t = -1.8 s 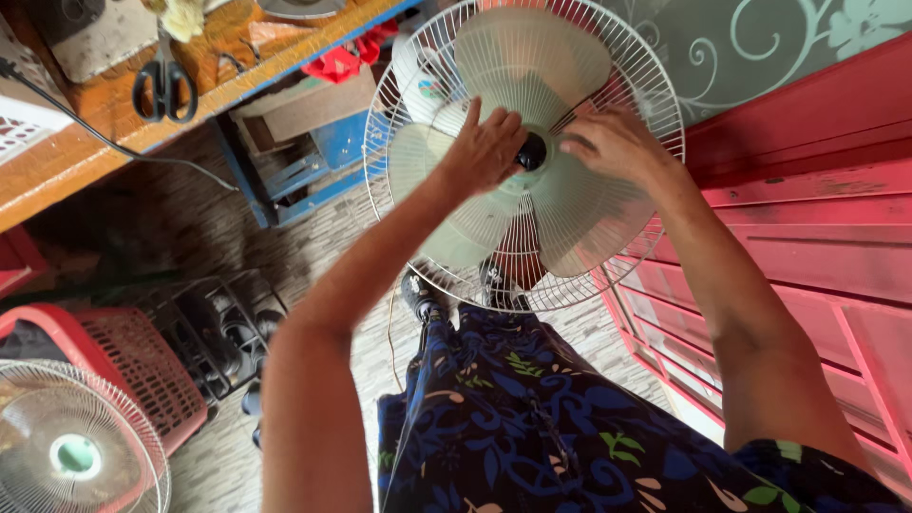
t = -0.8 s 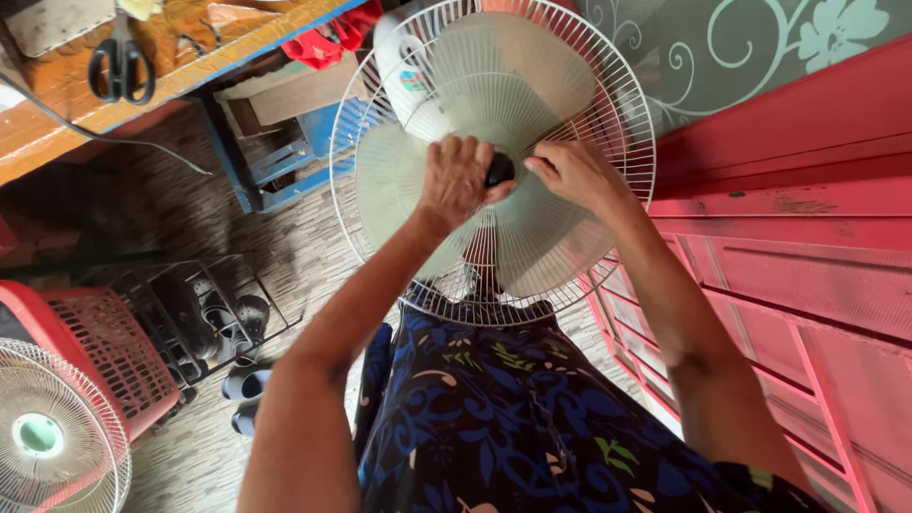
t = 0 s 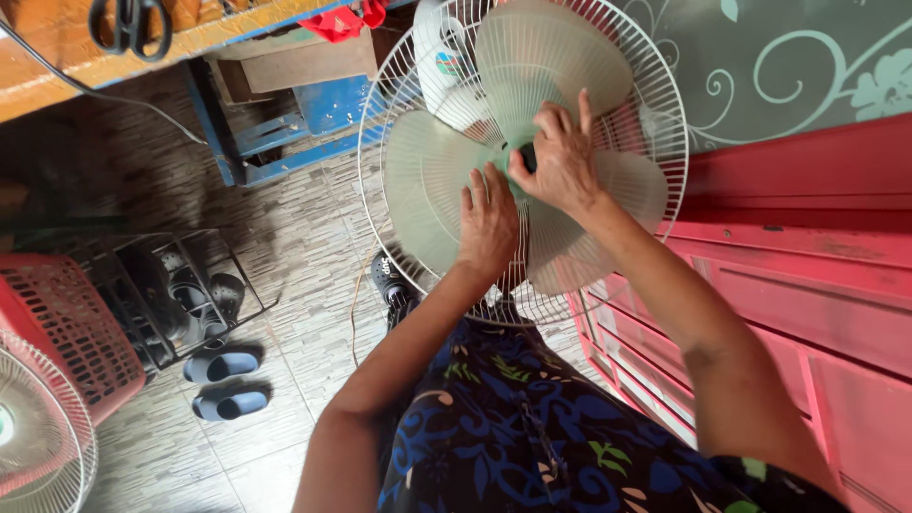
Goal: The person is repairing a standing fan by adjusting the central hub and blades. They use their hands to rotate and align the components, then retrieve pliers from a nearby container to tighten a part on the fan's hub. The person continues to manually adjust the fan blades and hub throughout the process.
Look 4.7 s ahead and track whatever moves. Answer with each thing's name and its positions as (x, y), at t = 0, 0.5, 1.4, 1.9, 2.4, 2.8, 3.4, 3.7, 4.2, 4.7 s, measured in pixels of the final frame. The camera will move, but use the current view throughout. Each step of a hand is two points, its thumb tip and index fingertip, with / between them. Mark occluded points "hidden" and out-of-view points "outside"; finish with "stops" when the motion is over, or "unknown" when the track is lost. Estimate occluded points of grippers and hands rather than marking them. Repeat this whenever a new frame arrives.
left hand: (506, 211)/(499, 174) (491, 206)/(494, 167) (543, 185)/(542, 166) (535, 183)/(531, 173) (511, 190)/(515, 152) (526, 189)/(522, 147) (530, 190)/(523, 151) (537, 190)/(525, 154) (546, 185)/(523, 143) (475, 238)/(426, 217)
right hand: (510, 155)/(537, 147) (522, 173)/(552, 154) (568, 193)/(591, 195) (567, 198)/(594, 206) (566, 194)/(592, 202) (565, 194)/(592, 204) (562, 197)/(587, 211) (563, 196)/(580, 210) (560, 197)/(567, 208) (568, 186)/(588, 199)

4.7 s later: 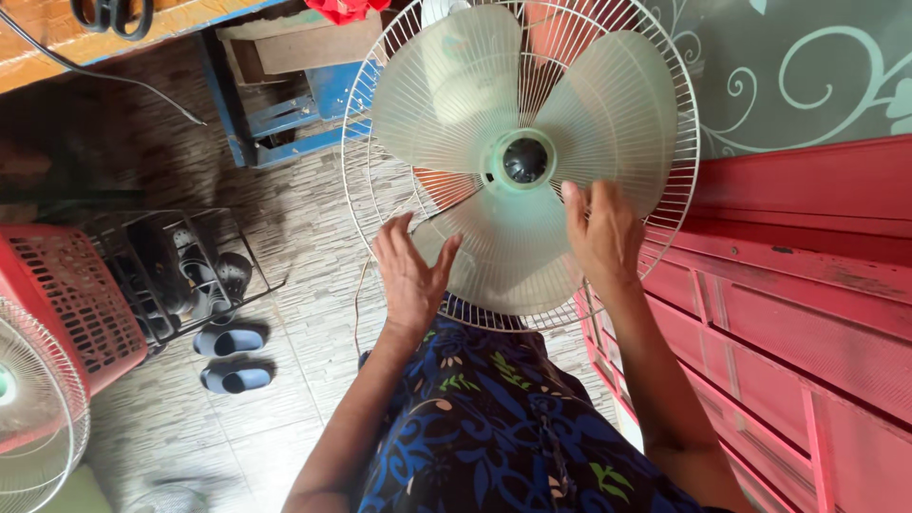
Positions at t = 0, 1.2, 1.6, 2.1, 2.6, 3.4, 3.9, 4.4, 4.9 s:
left hand: (460, 237)/(409, 212) (448, 207)/(423, 207) (440, 169)/(412, 170) (521, 197)/(467, 140) (550, 220)/(485, 150) (531, 236)/(478, 156) (547, 202)/(492, 150) (548, 201)/(495, 156) (536, 192)/(492, 152)
right hand: (565, 188)/(588, 202) (515, 152)/(532, 148) (521, 137)/(547, 137) (556, 171)/(562, 143) (544, 174)/(540, 135) (537, 192)/(529, 148) (510, 172)/(550, 138) stops

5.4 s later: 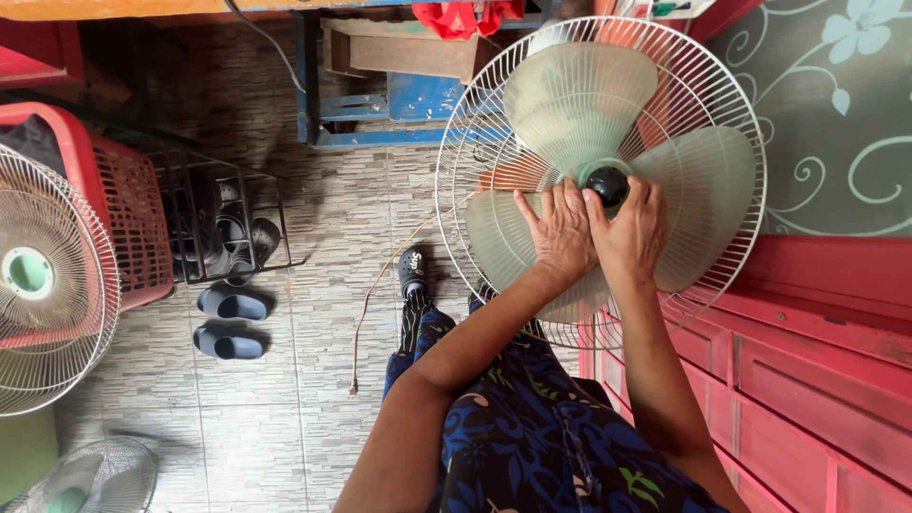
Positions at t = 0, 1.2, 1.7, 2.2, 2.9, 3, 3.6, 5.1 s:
left hand: (601, 222)/(565, 175) (609, 232)/(561, 177) (611, 232)/(563, 183) (614, 233)/(568, 186) (608, 244)/(566, 185) (608, 237)/(559, 177) (561, 194)/(566, 159) (588, 211)/(618, 173)
right hand: (586, 194)/(630, 179) (603, 204)/(630, 178) (606, 204)/(631, 175) (606, 205)/(626, 176) (657, 238)/(659, 219) (645, 269)/(647, 252) (634, 262)/(633, 272) (650, 123)/(666, 135)

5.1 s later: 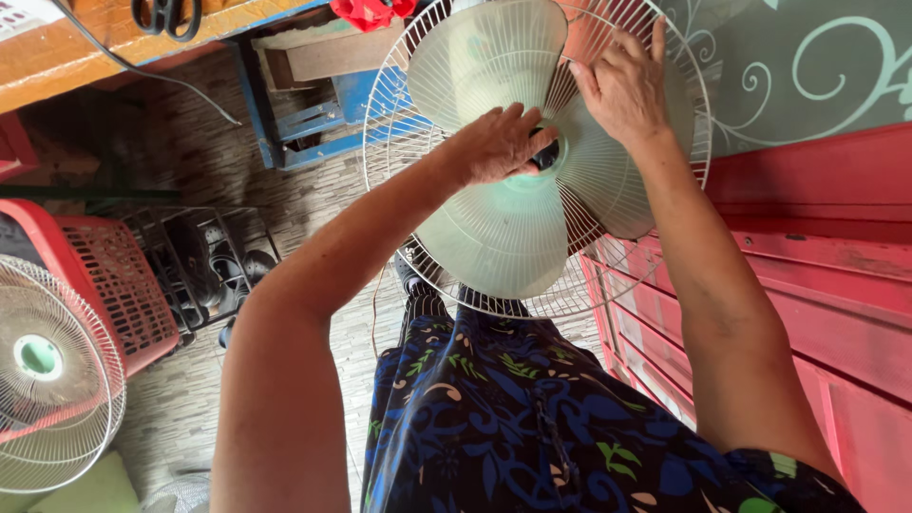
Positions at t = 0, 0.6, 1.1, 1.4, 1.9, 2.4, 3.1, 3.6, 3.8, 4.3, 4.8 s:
pale green three-blade fan propeller: (537, 148) (537, 153) (539, 152) (538, 153) (541, 157) (539, 162) (548, 132) (513, 181) (513, 181) hidden hidden
black fan hub cap: (543, 147) (543, 150) (542, 149) (542, 149) (545, 154) (549, 161) (535, 156) (514, 181) (514, 181) hidden hidden
left hand: (536, 178)/(556, 132) (541, 180)/(539, 132) (550, 178)/(538, 128) (550, 176)/(533, 129) (548, 186)/(536, 149) (555, 183)/(535, 146) (561, 168)/(531, 111) (407, 244)/(395, 244) (356, 318)/(346, 316) outside outside
right hand: (579, 70)/(602, 78) (573, 65)/(595, 82) (576, 58)/(597, 81) (577, 58)/(592, 74) (543, 102)/(569, 114) (533, 106)/(563, 118) (577, 83)/(587, 87) (519, 129)/(535, 134) (398, 269)/(403, 264) (234, 500)/(245, 490) outside/(110, 507)

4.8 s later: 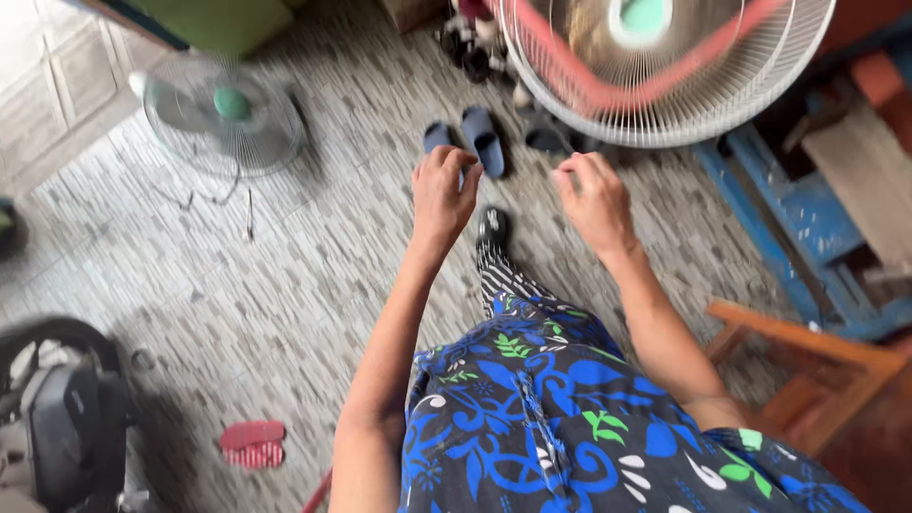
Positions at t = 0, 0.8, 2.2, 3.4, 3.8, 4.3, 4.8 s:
left hand: (480, 175)/(474, 168) outside outside outside outside outside outside
right hand: (560, 179)/(567, 174) outside (564, 11)/(558, 4) outside outside outside outside

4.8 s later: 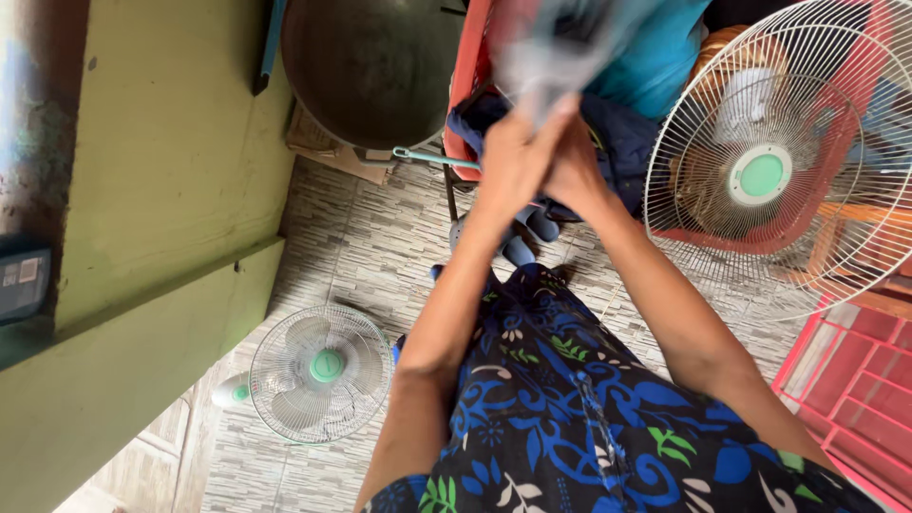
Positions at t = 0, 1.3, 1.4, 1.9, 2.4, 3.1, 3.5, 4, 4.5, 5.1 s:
long clear plastic packet: (563, 50) (652, 117) (636, 102) (617, 58) (615, 45) stops
navy fabric tool bag: (591, 150) (547, 155) (543, 149) (530, 137) (551, 148) (531, 129) (585, 148) (613, 130) (601, 119) (590, 145)
left hand: (567, 105)/(554, 89) (487, 104)/(482, 109) (483, 104)/(482, 110) (503, 94)/(490, 78) (557, 95)/(545, 67) (561, 164)/(556, 155) (568, 232)/(575, 196) (561, 206)/(591, 188) (539, 207)/(565, 198) (545, 228)/(576, 203)
right hand: (518, 150)/(536, 112) (662, 53)/(687, 38) (626, 54)/(676, 24) (570, 146)/(580, 86) (614, 145)/(626, 139) (578, 139)/(599, 133) (627, 133)/(641, 115) (655, 130)/(681, 99) (651, 103)/(667, 87) (635, 121)/(648, 102)

